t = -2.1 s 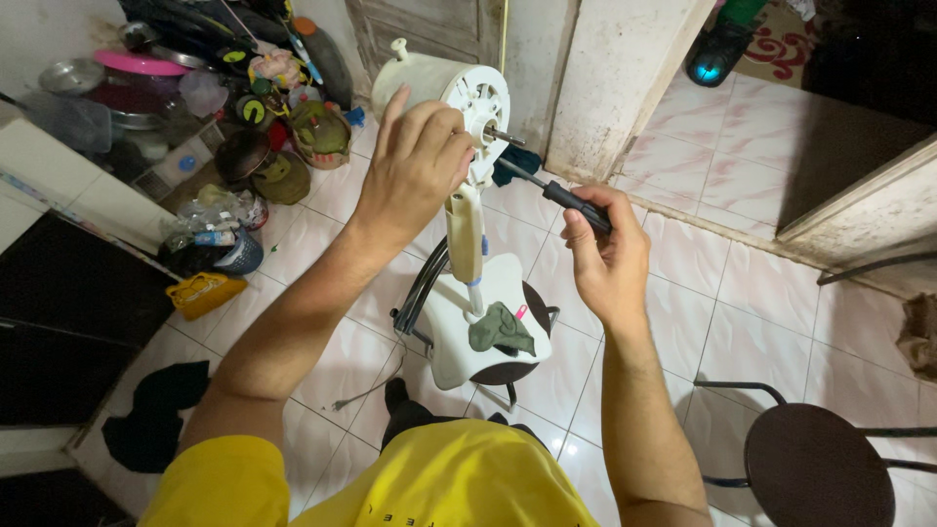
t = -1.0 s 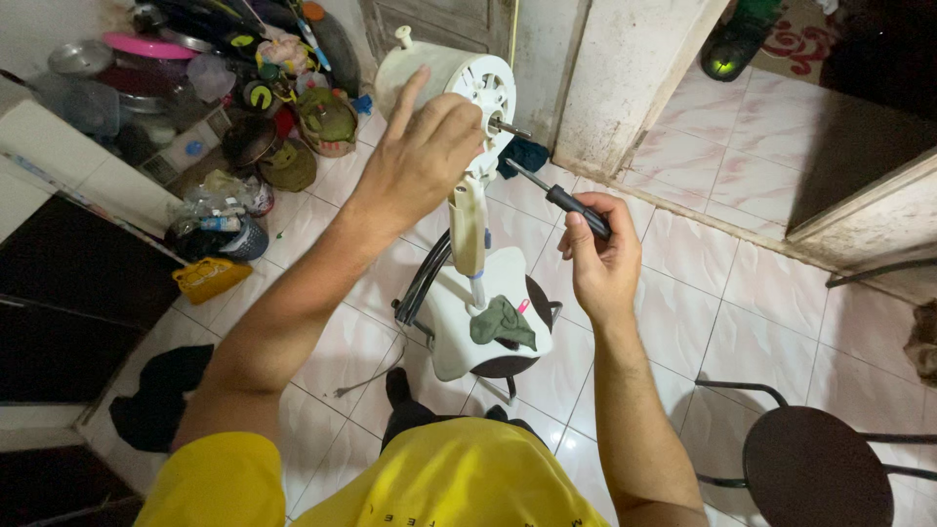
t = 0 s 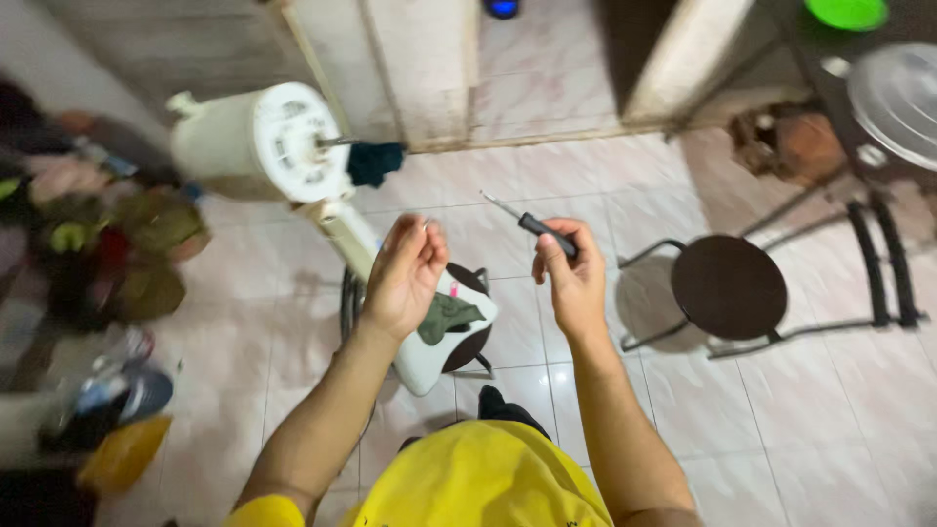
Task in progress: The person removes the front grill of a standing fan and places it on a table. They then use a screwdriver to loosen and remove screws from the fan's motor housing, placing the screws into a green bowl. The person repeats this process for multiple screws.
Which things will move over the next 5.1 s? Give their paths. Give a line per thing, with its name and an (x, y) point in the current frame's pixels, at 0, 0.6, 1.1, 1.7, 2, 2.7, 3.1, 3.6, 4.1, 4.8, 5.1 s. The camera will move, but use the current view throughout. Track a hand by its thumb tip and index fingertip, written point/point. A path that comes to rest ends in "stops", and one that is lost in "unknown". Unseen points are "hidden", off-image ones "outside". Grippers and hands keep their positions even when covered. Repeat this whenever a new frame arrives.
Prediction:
black-handled screwdriver: (530, 222) (736, 267) (890, 176) outside outside outside (890, 11) (690, 30) (504, 51) (349, 101) (331, 94)
small metal screw: (426, 222) (616, 230) (735, 145) hidden hidden hidden hidden hidden hidden hidden hidden
left hand: (415, 233)/(418, 225) (608, 237)/(611, 233) (726, 142)/(733, 147) (778, 41)/(777, 42) (820, 30)/(816, 30) (825, 19)/(825, 6) outside (560, 92)/(557, 89) (394, 181)/(387, 173) (308, 138)/(188, 45) (289, 113)/(176, 24)
right hand: (544, 239)/(544, 230) (745, 285)/(743, 279) (912, 194)/(892, 180) outside outside/(921, 8) outside/(933, 28) (878, 22)/(857, 36) (690, 42)/(676, 54) (519, 72)/(499, 82) (368, 106)/(370, 112) (352, 101)/(354, 104)

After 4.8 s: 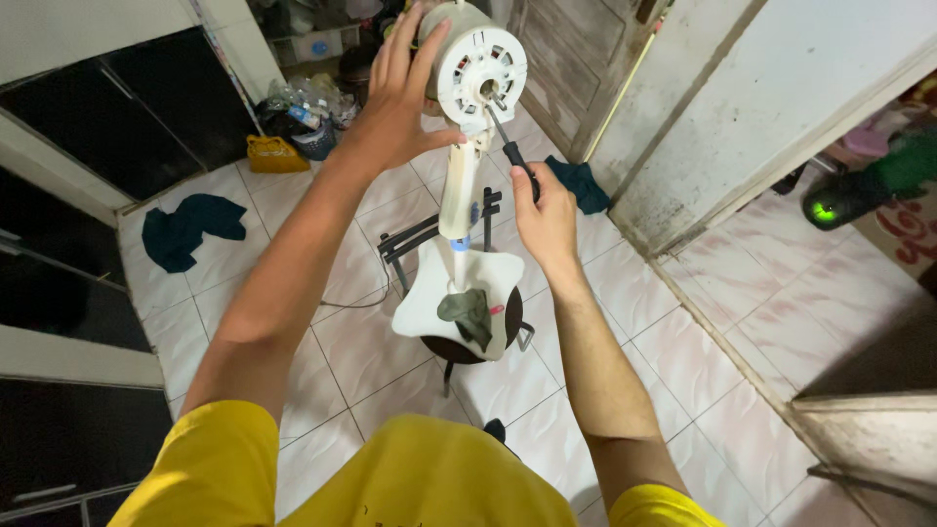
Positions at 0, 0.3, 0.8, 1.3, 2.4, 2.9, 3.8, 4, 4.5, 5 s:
black-handled screwdriver: (512, 152) (507, 136) (523, 97) (510, 100) (510, 90) (509, 86) (512, 84) (510, 80) (507, 74) (515, 88)
left hand: (461, 144)/(442, 23) (473, 119)/(457, 7) (463, 63)/(476, 3) (465, 79)/(476, 24) stops
right hand: (517, 168)/(521, 174) (511, 154)/(516, 158) (528, 119)/(534, 119) (516, 114)/(526, 116) (523, 87)/(524, 115) (510, 102)/(520, 114) (508, 102)/(538, 106) (503, 94)/(528, 88) (510, 92)/(521, 82) (524, 78)/(531, 110)

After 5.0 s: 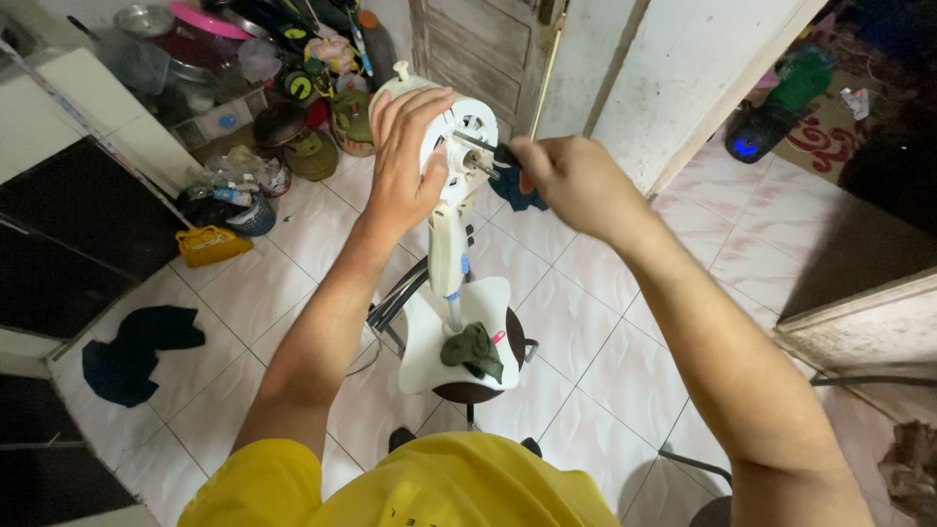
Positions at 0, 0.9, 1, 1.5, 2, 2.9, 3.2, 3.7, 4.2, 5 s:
right hand: (514, 142)/(523, 171) (514, 189)/(499, 160) (513, 172)/(520, 165) (515, 194)/(500, 164) (517, 177)/(508, 158) (514, 164)/(528, 167) (516, 175)/(517, 161) (511, 144)/(535, 152) (527, 129)/(543, 166) (521, 172)/(523, 158)

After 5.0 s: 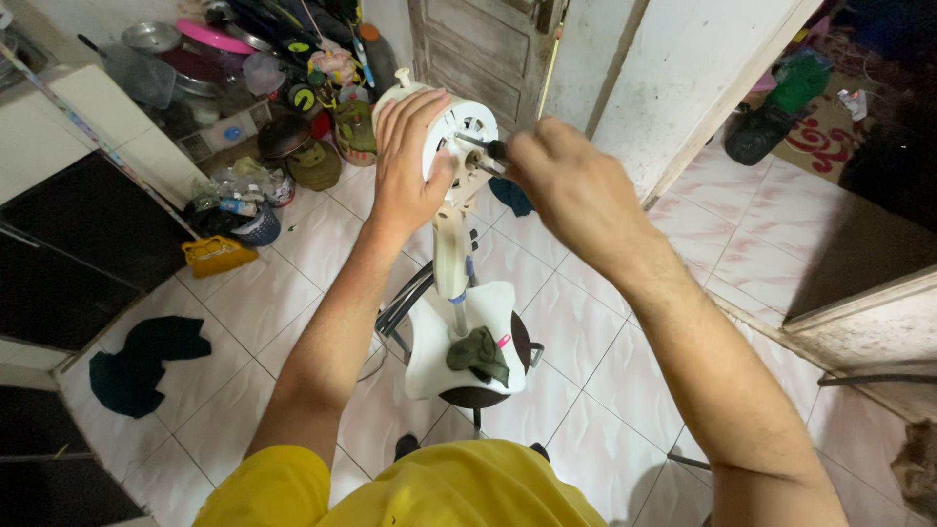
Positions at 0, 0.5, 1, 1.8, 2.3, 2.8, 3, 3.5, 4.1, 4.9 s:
left hand: (445, 156)/(442, 99) (447, 153)/(444, 100) (448, 156)/(447, 100) (449, 152)/(446, 97) (446, 154)/(446, 97) (444, 152)/(443, 98) (444, 153)/(442, 97) (441, 153)/(441, 96) (455, 154)/(456, 126) (454, 147)/(451, 130)
right hand: (521, 174)/(523, 161) (514, 160)/(537, 157) (531, 132)/(552, 165) (528, 179)/(528, 161) (533, 133)/(544, 168) (522, 144)/(540, 163) (529, 138)/(544, 161) (520, 144)/(539, 171) (518, 157)/(540, 170) (509, 175)/(513, 157)

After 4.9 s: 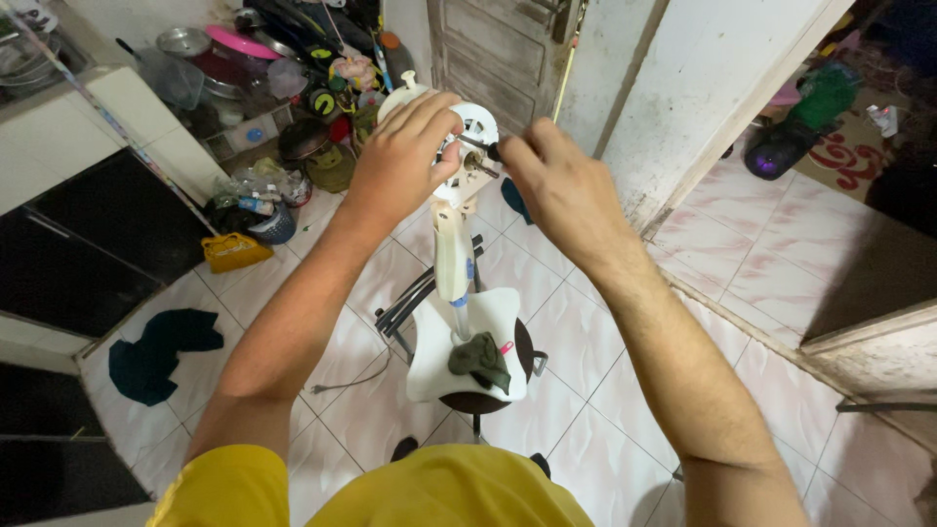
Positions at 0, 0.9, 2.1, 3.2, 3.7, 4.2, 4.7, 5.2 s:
black-handled screwdriver: (495, 151) (526, 155) (498, 159) (537, 177) (542, 184) (604, 211) (778, 414) outside
small metal screw: (457, 136) hidden (457, 134) hidden (443, 138) (495, 186) (671, 335) (868, 468)
left hand: (454, 146)/(451, 129) (450, 140)/(447, 128) (457, 149)/(454, 128) (455, 150)/(450, 130) (450, 144)/(446, 128) (480, 178)/(497, 178) (655, 317)/(655, 319) (842, 450)/(852, 446)
right hand: (507, 172)/(511, 155) (535, 171)/(549, 151) (502, 164)/(521, 166) (542, 190)/(549, 182) (550, 199)/(554, 192) (617, 226)/(608, 223) (788, 435)/(775, 432) outside

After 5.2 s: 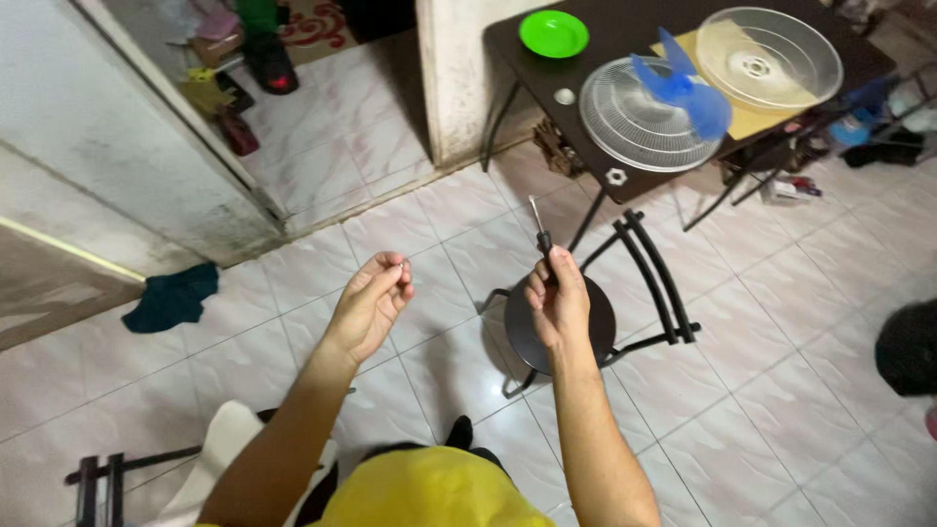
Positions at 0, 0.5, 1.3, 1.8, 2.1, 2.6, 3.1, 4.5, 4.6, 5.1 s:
black-handled screwdriver: (545, 243) (609, 181) (593, 37) (596, 64) (594, 56) (508, 43) (253, 180) outside outside outside
small metal screw: (403, 268) (463, 143) hidden hidden hidden hidden hidden hidden hidden hidden
left hand: (396, 269)/(396, 261) (456, 137)/(465, 150) (527, 57)/(529, 60) (538, 71)/(538, 69) (516, 47)/(515, 43) (382, 39)/(383, 35) (100, 266)/(92, 252) outside outside outside
right hand: (559, 250)/(551, 252) (622, 202)/(598, 197) (594, 51)/(586, 48) (596, 74)/(588, 72) (595, 67)/(589, 63) (517, 55)/(510, 52) (276, 176)/(259, 188) outside outside outside

